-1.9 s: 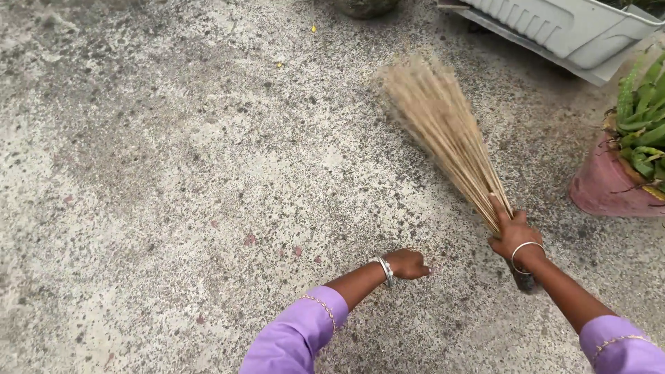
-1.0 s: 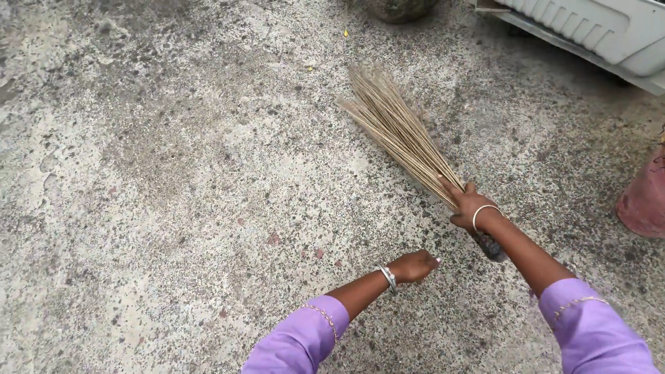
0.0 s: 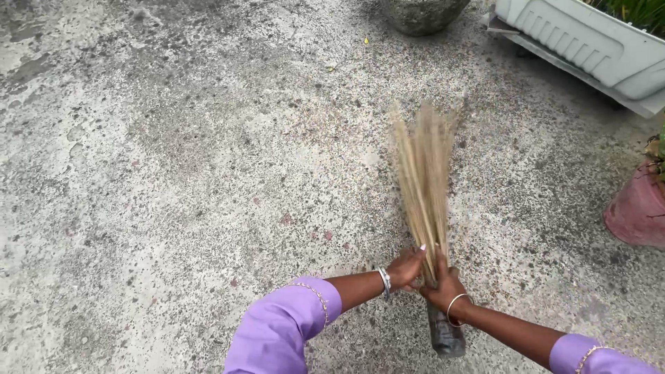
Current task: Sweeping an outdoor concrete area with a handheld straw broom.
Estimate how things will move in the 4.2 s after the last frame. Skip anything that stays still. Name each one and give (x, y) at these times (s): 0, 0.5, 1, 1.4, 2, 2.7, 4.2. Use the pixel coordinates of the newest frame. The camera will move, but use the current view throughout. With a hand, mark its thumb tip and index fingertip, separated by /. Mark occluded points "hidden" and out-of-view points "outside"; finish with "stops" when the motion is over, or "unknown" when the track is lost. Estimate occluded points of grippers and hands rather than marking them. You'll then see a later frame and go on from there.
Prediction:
straw hand broom: (429, 223) (476, 188) (328, 203) (408, 163) (365, 169) (525, 151) (521, 147)
left hand: (422, 245)/(417, 255) (412, 251)/(397, 248) (389, 236)/(352, 232) (404, 217)/(379, 192) (395, 240)/(382, 237) (445, 236)/(437, 248) (417, 248)/(408, 257)
right hand: (424, 285)/(448, 244) (449, 271)/(481, 231) (379, 266)/(364, 232) (399, 228)/(424, 193) (398, 224)/(387, 181) (485, 178)/(523, 161) (482, 188)/(520, 164)

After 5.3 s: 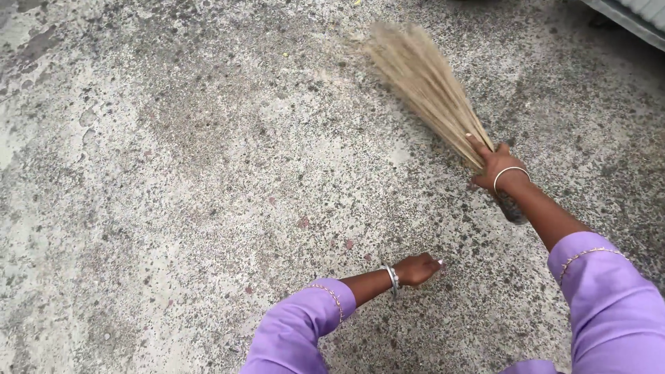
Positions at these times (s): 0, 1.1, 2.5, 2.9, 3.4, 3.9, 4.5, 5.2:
straw hand broom: (449, 119) (263, 198) (152, 294) (128, 354) outside (113, 367) (179, 264) (210, 227)
left hand: (441, 262)/(432, 269) (332, 262)/(335, 263) outside/(226, 366) outside outside outside (234, 320)/(242, 318) (247, 306)/(254, 304)
right hand: (468, 185)/(464, 137) (301, 243)/(287, 196) (186, 365)/(184, 304) outside/(158, 341) outside outside/(141, 353) (195, 321)/(198, 264) (221, 293)/(228, 243)

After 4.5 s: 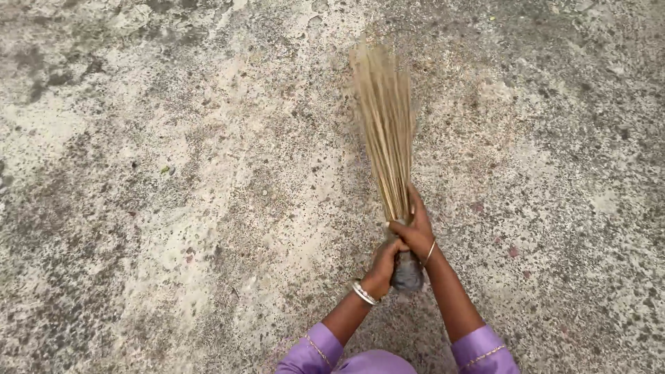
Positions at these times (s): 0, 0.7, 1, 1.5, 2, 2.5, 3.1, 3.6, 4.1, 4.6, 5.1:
straw hand broom: (392, 171) (455, 158) (472, 169) (542, 123) (657, 128) (443, 121) (442, 127) (498, 135) outside (649, 134) (504, 115)
left hand: (402, 245)/(407, 248) (434, 242)/(437, 244) (443, 218)/(447, 228) (524, 164)/(508, 174) (553, 206)/(555, 215) (479, 182)/(485, 181) (470, 197)/(478, 199) (496, 204)/(499, 206) (541, 197)/(537, 201) (527, 194)/(539, 202) (499, 184)/(510, 188)
right hand: (389, 225)/(411, 181) (436, 218)/(466, 181) (438, 195)/(467, 176) (525, 142)/(535, 132) (577, 180)/(628, 158) (457, 161)/(451, 139) (450, 184)/(454, 139) (487, 189)/(509, 149) (603, 157)/(660, 149) (585, 166)/(634, 145) (506, 177)/(516, 130)

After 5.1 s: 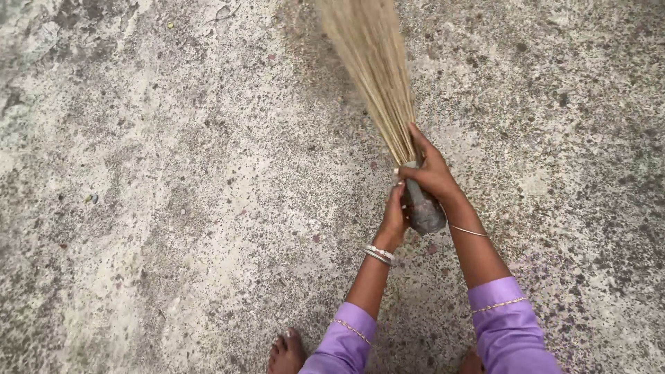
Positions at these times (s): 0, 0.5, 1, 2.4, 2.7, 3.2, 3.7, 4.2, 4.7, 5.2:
straw hand broom: (390, 109) (315, 152) (341, 146) (435, 61) (365, 92) (322, 137) (233, 231) (218, 207) (272, 117) (302, 107)
left hand: (398, 183)/(412, 185) (358, 213)/(375, 204) (364, 215)/(384, 209) (382, 214)/(383, 212) (372, 208)/(374, 206) (334, 215)/(340, 217) (335, 243)/(340, 235) (333, 210)/(340, 197) (338, 179)/(358, 163) (321, 178)/(336, 171)
right hand: (395, 178)/(399, 126) (347, 203)/(346, 152) (359, 205)/(367, 151) (422, 126)/(439, 79) (367, 166)/(383, 118) (322, 211)/(330, 160) (320, 259)/(273, 237) (301, 223)/(250, 219) (319, 179)/(288, 135) (311, 171)/(311, 122)

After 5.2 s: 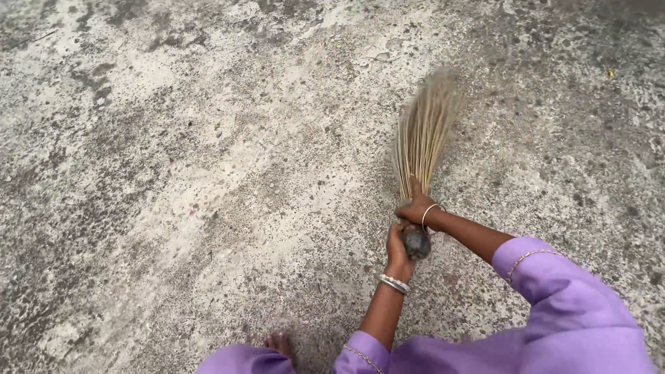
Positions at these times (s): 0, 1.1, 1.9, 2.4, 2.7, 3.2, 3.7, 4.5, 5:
straw hand broom: (421, 161) (600, 178) (502, 117) (449, 148) (455, 167) (351, 224) (344, 208) (493, 201) (492, 206)
left hand: (403, 224)/(417, 224) (509, 264)/(516, 272) (480, 243)/(482, 249) (457, 228)/(458, 230) (436, 223)/(441, 225) (422, 231)/(414, 228) (410, 215)/(402, 214) (480, 254)/(483, 259) (470, 273)/(484, 278)
right hand: (400, 213)/(419, 175) (579, 248)/(623, 202) (508, 180)/(528, 137) (468, 199)/(480, 159) (444, 219)/(469, 182) (432, 261)/(407, 223) (419, 245)/(399, 202) (485, 269)/(520, 241) (481, 277)/(519, 255)

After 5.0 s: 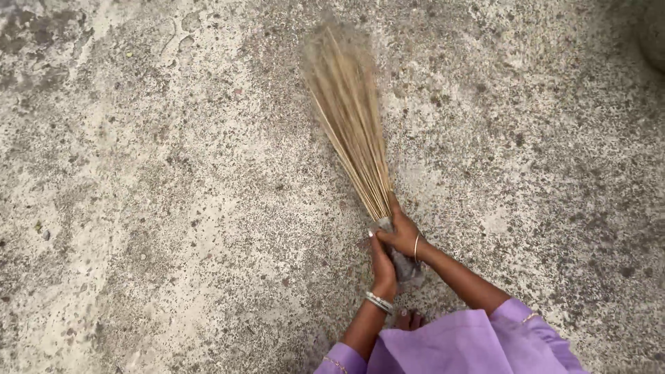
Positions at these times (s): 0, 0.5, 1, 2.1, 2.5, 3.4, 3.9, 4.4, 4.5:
straw hand broom: (362, 156) (405, 154) (606, 220) (504, 98) (473, 66) (346, 46) (253, 65) (233, 73) (263, 72)
left hand: (371, 232)/(388, 225) (379, 226)/(392, 226) (492, 221)/(465, 230) (462, 133)/(456, 161) (440, 141)/(445, 145) (320, 129)/(330, 131) (283, 157)/(287, 156) (274, 165)/(279, 167) (269, 172)/(274, 175)
right hand: (382, 230)/(404, 190) (388, 225)/(422, 196) (498, 225)/(535, 241) (467, 139)/(497, 127) (436, 114)/(471, 99) (308, 99)/(334, 68) (259, 135)/(256, 100) (246, 143)/(240, 106) (250, 147)/(254, 111)

